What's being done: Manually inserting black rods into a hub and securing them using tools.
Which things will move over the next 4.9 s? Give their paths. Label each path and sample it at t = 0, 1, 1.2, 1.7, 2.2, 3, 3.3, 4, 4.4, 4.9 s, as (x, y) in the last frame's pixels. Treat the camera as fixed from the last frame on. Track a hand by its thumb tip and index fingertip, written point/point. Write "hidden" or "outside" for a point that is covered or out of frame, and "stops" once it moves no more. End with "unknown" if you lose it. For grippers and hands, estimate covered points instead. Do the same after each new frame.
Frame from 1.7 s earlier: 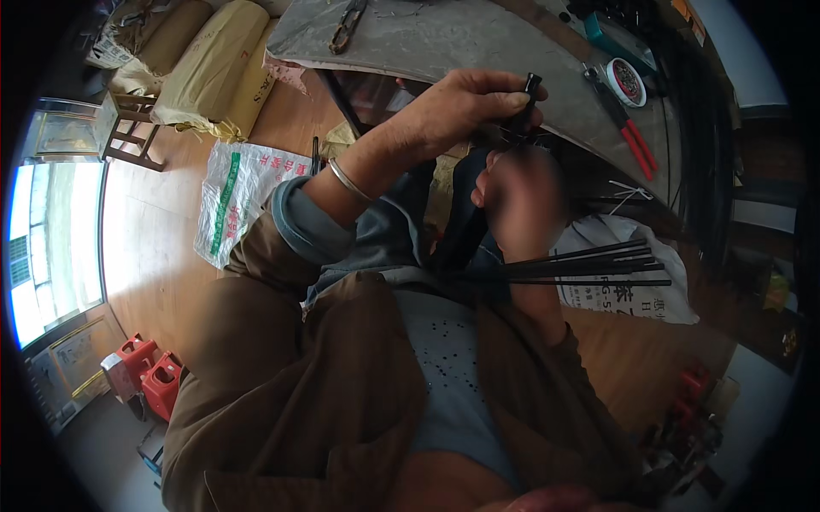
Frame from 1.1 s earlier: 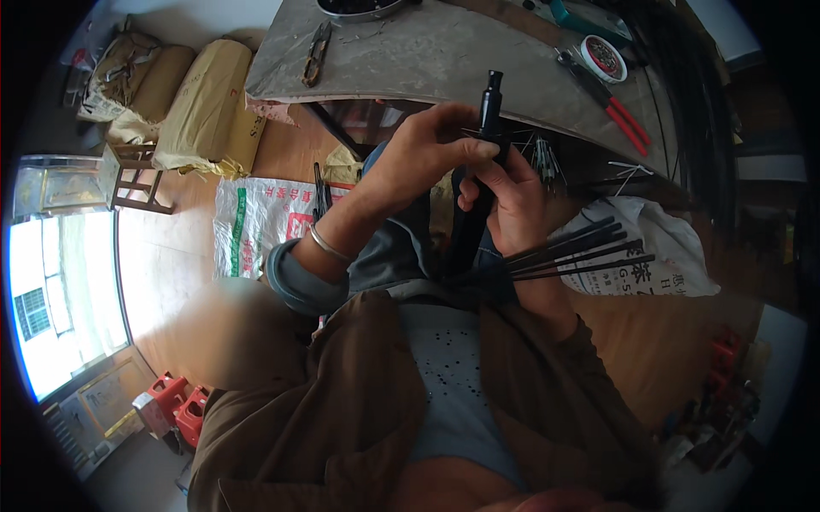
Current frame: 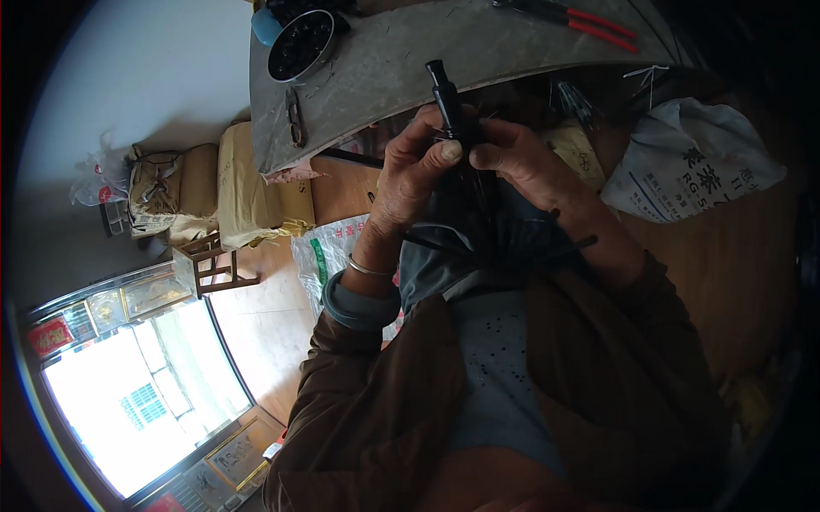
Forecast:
black rod bundle with tubular hub (umbrella frame): (477, 192) (465, 164) (473, 161) (490, 168) (485, 169) (482, 173) (481, 175) (478, 177) stops
left hand: (463, 145)/(467, 114) (459, 113)/(449, 96) (462, 111)/(454, 93) (487, 125)/(476, 104) (475, 124)/(462, 101) (479, 130)/(468, 106) (471, 129)/(461, 107) (479, 124)/(468, 106) (474, 134)/(467, 112) (454, 124)/(456, 105)
right hand: (471, 148)/(454, 140) (463, 125)/(463, 107) (478, 135)/(477, 126) (491, 127)/(486, 132) (490, 143)/(481, 142) (481, 141)/(479, 153) (478, 141)/(481, 157) (473, 149)/(483, 160) (475, 151)/(481, 159) (464, 148)/(480, 157)

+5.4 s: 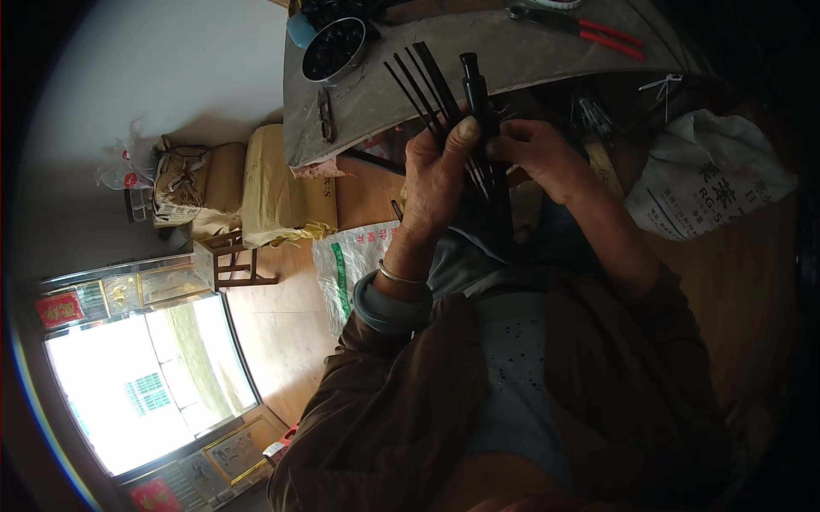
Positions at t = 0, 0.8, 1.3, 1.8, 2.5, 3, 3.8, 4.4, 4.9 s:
black rod bundle with tubular hub (umbrella frame): (486, 173) (475, 173) (470, 174) (478, 176) (473, 169) (481, 170) (475, 183) (463, 179) (465, 188)
red-handled pincers: (578, 27) (578, 27) (578, 27) (578, 27) (578, 27) (578, 27) (568, 25) (595, 32) (555, 137)
left hand: (468, 122)/(477, 108) (457, 111)/(465, 102) (452, 118)/(460, 111) (461, 118)/(490, 115) (439, 109)/(470, 112) (446, 108)/(475, 124) (458, 120)/(477, 121) (438, 109)/(462, 120) (438, 111)/(460, 123)
right hand: (480, 145)/(495, 157) (475, 144)/(482, 158) (467, 140)/(474, 132) (475, 149)/(468, 130) (486, 125)/(485, 109) (500, 126)/(497, 150) (572, 41)/(582, 35) (592, 78)/(602, 69) (592, 146)/(592, 123)

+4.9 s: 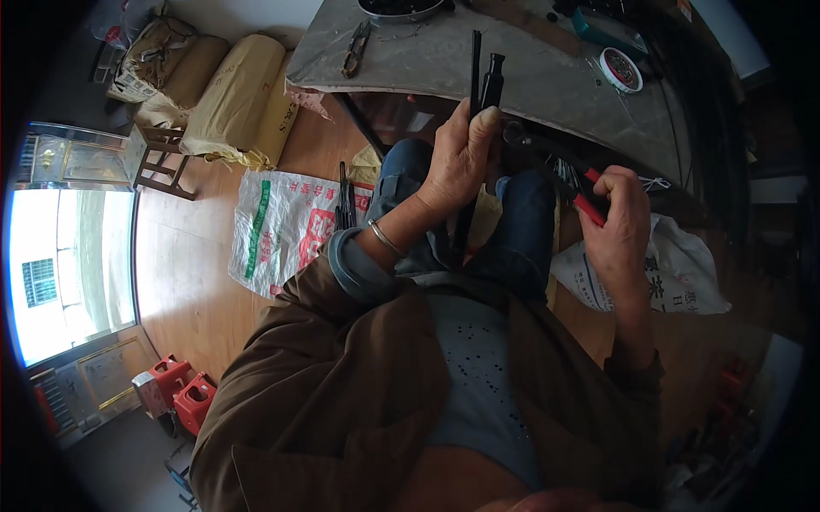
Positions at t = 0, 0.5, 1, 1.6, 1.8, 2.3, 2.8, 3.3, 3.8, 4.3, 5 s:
black rod bundle with tubular hub (umbrella frame): (471, 186) (483, 173) (442, 192) (448, 192) (451, 175) (469, 199) (476, 193) (477, 191) stops
red-handled pincers: (571, 183) (560, 223) (536, 203) (556, 188) (524, 219) (549, 247) (556, 229) (552, 229) (583, 203) (590, 182) (558, 231)
left hand: (490, 107)/(495, 127) (521, 114)/(517, 124) (462, 102)/(480, 129) (474, 111)/(477, 120) (474, 125)/(479, 135) (497, 134)/(510, 152) (500, 129)/(514, 155) (501, 122)/(513, 157) (511, 125)/(521, 152) (514, 122)/(512, 144) (513, 108)/(527, 137)
right hand: (590, 204)/(606, 189) (584, 238)/(569, 237) (561, 218)/(540, 228) (553, 204)/(544, 189) (544, 224)/(540, 239) (579, 257)/(553, 286) (548, 244)/(538, 252) (540, 228)/(545, 270) (586, 220)/(596, 205) (608, 190)/(617, 163) (547, 269)/(541, 257)

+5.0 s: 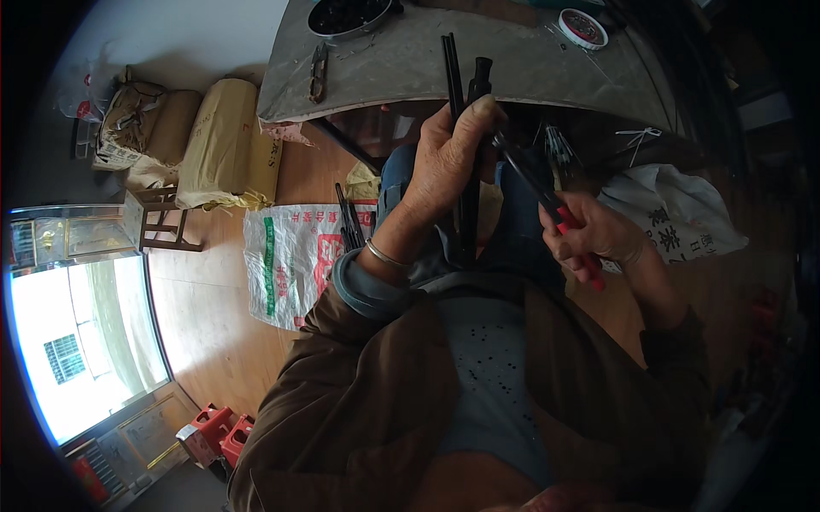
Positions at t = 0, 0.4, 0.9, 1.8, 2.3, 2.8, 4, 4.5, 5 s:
black rod bundle with tubular hub (umbrella frame): (468, 182) (459, 183) (466, 187) (458, 192) (461, 187) (464, 188) (462, 147) (465, 152) (451, 171)
red-handled pincers: (553, 207) (542, 216) (561, 216) (547, 184) (541, 213) (536, 205) (581, 16) (549, 58) (512, 98)
left hand: (481, 95)/(503, 120) (460, 99)/(490, 133) (499, 116)/(506, 135) (462, 106)/(485, 135) (460, 95)/(495, 137) (465, 90)/(505, 138) (454, 73)/(484, 102) (467, 81)/(491, 96) (438, 92)/(470, 96)
right hand: (553, 248)/(546, 236) (552, 256)/(542, 255) (573, 266)/(565, 258) (543, 211)/(538, 205) (542, 212)/(515, 221) (528, 204)/(531, 242) (585, 25)/(595, 23) (529, 43)/(521, 59) (480, 90)/(467, 115)

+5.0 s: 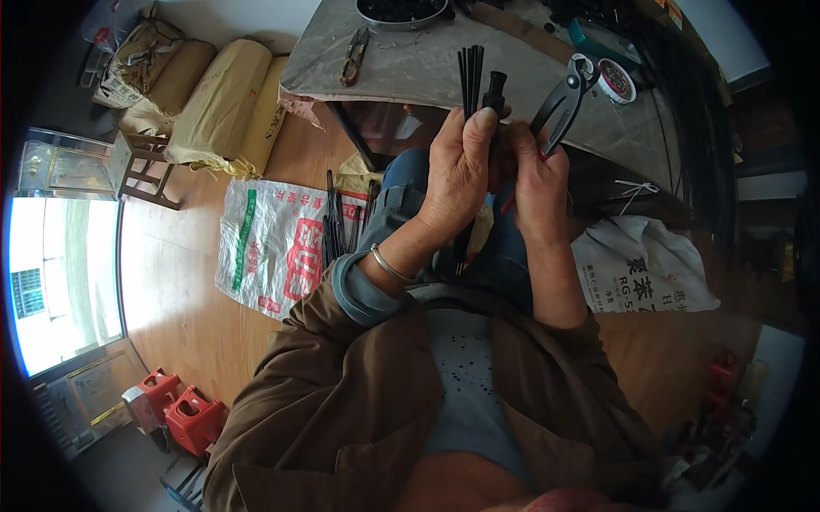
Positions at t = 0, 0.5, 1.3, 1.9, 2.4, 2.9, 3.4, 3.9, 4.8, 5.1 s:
black rod bundle with tubular hub (umbrella frame): (474, 189) (470, 191) (473, 193) (457, 195) (465, 197) (471, 206) (473, 201) (477, 196) (497, 150) (609, 224)
red-handled pincers: (548, 134) (544, 137) (544, 139) (550, 144) (531, 234) (555, 260) (567, 235) (576, 218) (575, 111) (575, 111)
left hand: (485, 110)/(508, 121) (479, 108)/(503, 120) (483, 112)/(505, 119) (460, 93)/(503, 133) (475, 92)/(511, 147) (488, 106)/(523, 166) (481, 99)/(513, 155) (497, 103)/(520, 157) (339, 31)/(386, 54) (566, 216)/(561, 216)
right hand: (521, 119)/(500, 138) (513, 119)/(497, 139) (510, 124)/(496, 137) (535, 133)/(519, 138) (514, 237)/(504, 239) (551, 243)/(519, 250) (546, 232)/(543, 237) (551, 226)/(560, 217) (579, 220)/(554, 194) (604, 205)/(592, 209)

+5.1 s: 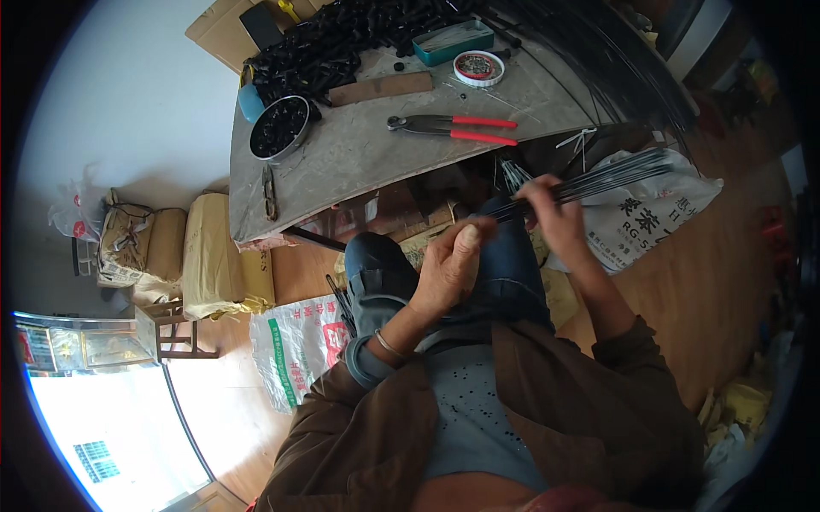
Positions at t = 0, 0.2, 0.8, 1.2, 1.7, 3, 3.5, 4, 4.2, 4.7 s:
black rod bundle with tubular hub (umbrella frame): (538, 202) (473, 230) (416, 254) (396, 266) (410, 246) (391, 254) (391, 264) (392, 261) (386, 260) (395, 259)
small black ring hub: hidden hidden hidden hidden hidden (353, 177) (360, 188) (360, 189) (358, 191) (365, 196)
left hand: (473, 230)/(490, 224) (491, 211)/(478, 181) (395, 200)/(411, 214) (384, 222)/(398, 240) (400, 183)/(402, 194) (335, 168)/(356, 170) (339, 179)/(364, 181) (353, 195)/(366, 177) (352, 198)/(361, 178) (361, 207)/(369, 181)
right hand: (529, 186)/(524, 197) (451, 229)/(457, 218) (425, 226)/(422, 222) (429, 252)/(421, 250) (406, 210)/(402, 206) (384, 205)/(383, 210) (376, 216)/(378, 222) (378, 209)/(377, 212) (384, 198)/(381, 204) (382, 207)/(386, 212)

